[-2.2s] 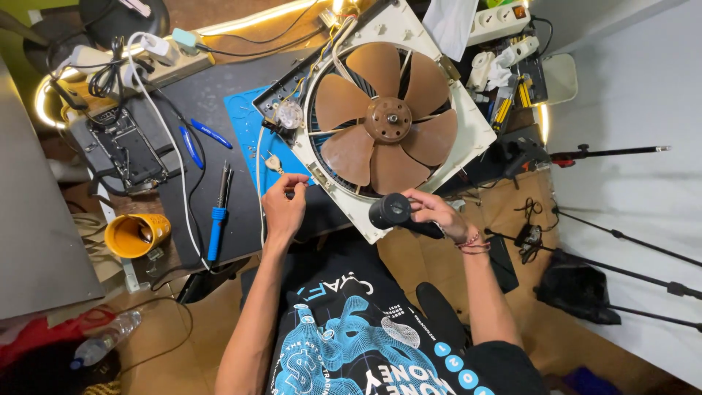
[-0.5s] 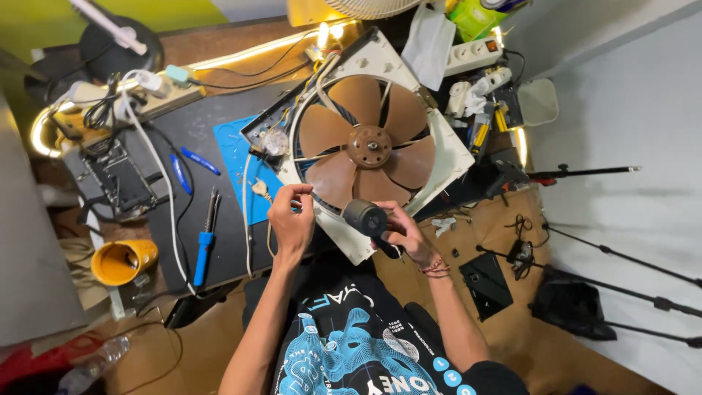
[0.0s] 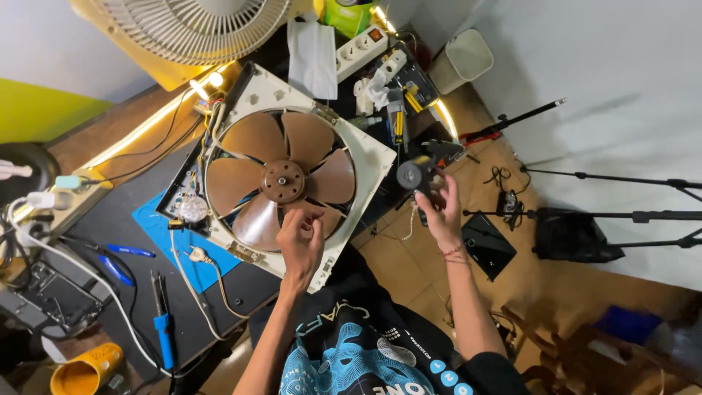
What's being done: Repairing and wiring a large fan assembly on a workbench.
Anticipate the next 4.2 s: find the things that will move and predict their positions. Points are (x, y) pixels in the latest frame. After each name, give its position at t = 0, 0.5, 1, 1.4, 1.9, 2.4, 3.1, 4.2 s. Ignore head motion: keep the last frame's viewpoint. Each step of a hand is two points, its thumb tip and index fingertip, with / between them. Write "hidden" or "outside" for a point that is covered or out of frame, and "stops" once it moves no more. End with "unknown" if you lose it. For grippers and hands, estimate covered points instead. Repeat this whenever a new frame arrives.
black handheld power tool: (419, 179) (410, 107) (409, 106) (407, 114) stops
left hand: (314, 218)/(321, 217) (325, 205)/(332, 200) (325, 202)/(332, 196) (345, 186)/(354, 182) (290, 207)/(294, 198) (274, 214)/(275, 207) (208, 258)/(212, 252) (14, 266)/(2, 244)
right hand: (417, 195)/(437, 171) (414, 119)/(432, 97) (416, 114)/(436, 95) (431, 139)/(437, 128) (354, 161)/(350, 153) (328, 176)/(321, 168) (255, 227)/(243, 225) (61, 241)/(53, 230)

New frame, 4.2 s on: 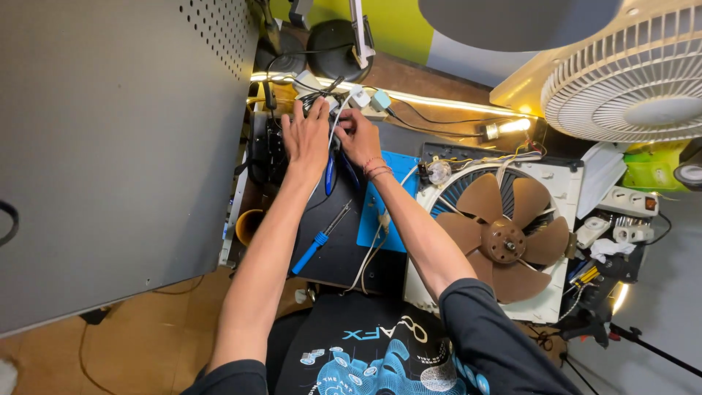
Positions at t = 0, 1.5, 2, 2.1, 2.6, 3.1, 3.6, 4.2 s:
white power cord with plug: (371, 247) (371, 247) (371, 247) (371, 247) (371, 247) (371, 247) (425, 152) (427, 152)
yellow wire with small black switch: (470, 173) (470, 173) (470, 173) (470, 173) (470, 173) (470, 173) (477, 150) (482, 150)
left hand: (313, 124)/(326, 105) (420, 230)/(436, 231) (482, 263)/(496, 266) (478, 270)/(490, 272) (445, 226)/(456, 221) (435, 169)/(425, 169) (452, 149)/(447, 146) (459, 144)/(454, 140)
right hand: (336, 128)/(340, 117) (474, 238)/(475, 225) (550, 290)/(553, 279) (552, 286)/(555, 276) (524, 271)/(524, 265) (503, 263)/(501, 257) (497, 253)/(495, 248) (492, 248)/(490, 243)

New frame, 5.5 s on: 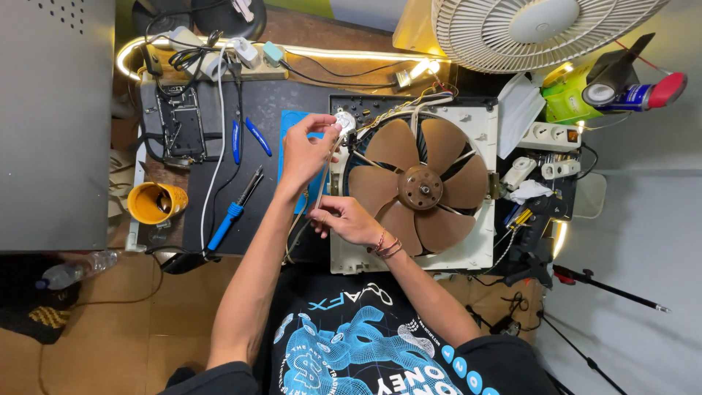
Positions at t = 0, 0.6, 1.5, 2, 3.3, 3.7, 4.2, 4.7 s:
white power cord with plug: (321, 192) (340, 241) (276, 276) (314, 216) (384, 176) (391, 160) (384, 152) (377, 171)
yellow wire with small black switch: (375, 118) (371, 151) hidden hidden (370, 102) (375, 93) (370, 93) (367, 101)
left hand: (338, 127)/(335, 122) (327, 239)/(331, 224) (319, 184)/(333, 177) (333, 187)/(346, 178) (335, 97)/(341, 95) (340, 85)/(342, 77) (333, 84)/(338, 77) (323, 92)/(334, 87)
right hand: (310, 211)/(310, 221) (334, 231)/(331, 231) (297, 267)/(294, 271) (359, 202)/(344, 196) (379, 115)/(377, 106) (380, 100)/(378, 94) (371, 95)/(370, 85) (364, 103)/(359, 94)

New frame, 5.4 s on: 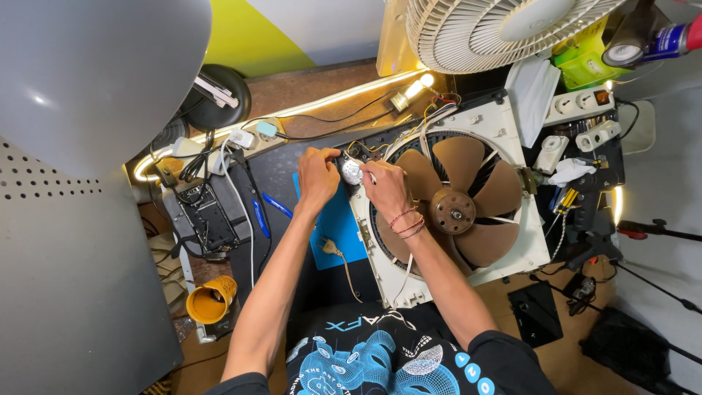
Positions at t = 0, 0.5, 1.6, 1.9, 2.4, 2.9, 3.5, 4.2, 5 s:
white power cord with plug: (409, 261) (402, 254) (397, 216) (391, 214) (381, 214) (380, 215) (386, 214) stops
yellow wire with small black switch: (371, 148) (369, 147) (362, 150) (362, 147) (369, 146) (373, 142) (366, 153) (370, 160) (377, 163)
left hand: (327, 167)/(337, 157) (344, 163)/(341, 164) (353, 168)/(359, 162) (350, 168)/(357, 160) (347, 160)/(349, 155) (334, 162)/(340, 157) (333, 169)/(342, 164) (342, 169)/(345, 162) (353, 177)/(354, 170)
right hand: (366, 173)/(361, 172) (353, 169)/(348, 167) (362, 156)/(358, 150) (360, 153)/(357, 148) (366, 151)/(362, 147) (372, 144)/(372, 143) (370, 155)/(370, 153) (373, 161)/(374, 161) (380, 162)/(381, 159)

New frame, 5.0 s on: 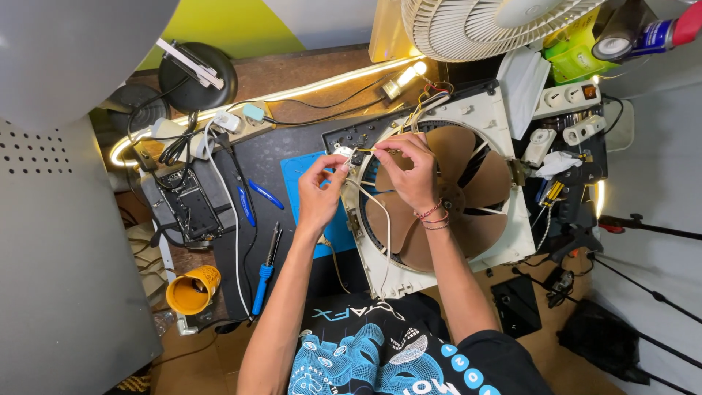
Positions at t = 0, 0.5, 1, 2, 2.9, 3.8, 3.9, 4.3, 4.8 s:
white power cord with plug: (381, 206) (383, 209) (385, 209) (387, 211) (389, 216) stops
yellow wire with small black switch: (371, 151) (372, 153) (374, 160) (379, 165) (380, 169) stops
left hand: (346, 166)/(347, 159) (347, 171)/(349, 164) (348, 171)/(350, 166) (353, 176)/(355, 173) (356, 180)/(358, 175) stops
right hand: (375, 150)/(375, 148) (376, 151)/(377, 149) (376, 159)/(378, 156) (366, 185)/(371, 148) (369, 186)/(375, 157) (366, 186)/(373, 159) (366, 186)/(374, 160) stops

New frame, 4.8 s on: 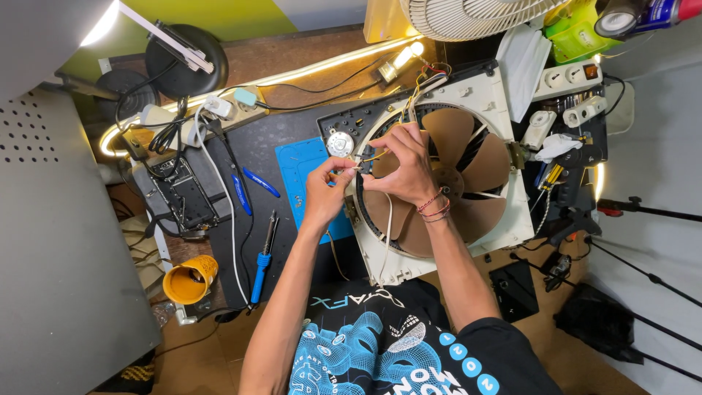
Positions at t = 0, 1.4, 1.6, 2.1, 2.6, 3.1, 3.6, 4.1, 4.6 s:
yellow wire with small black switch: (376, 156) (375, 153) (375, 149) (375, 143) (374, 144) (369, 146) (363, 152) stops
right hand: (366, 171)/(370, 148) (361, 170)/(374, 129) (361, 170)/(379, 123) (376, 169)/(404, 126) (383, 166)/(396, 138) (363, 173)/(373, 139) (357, 176)/(363, 138) (354, 177)/(353, 143) (357, 179)/(353, 144)

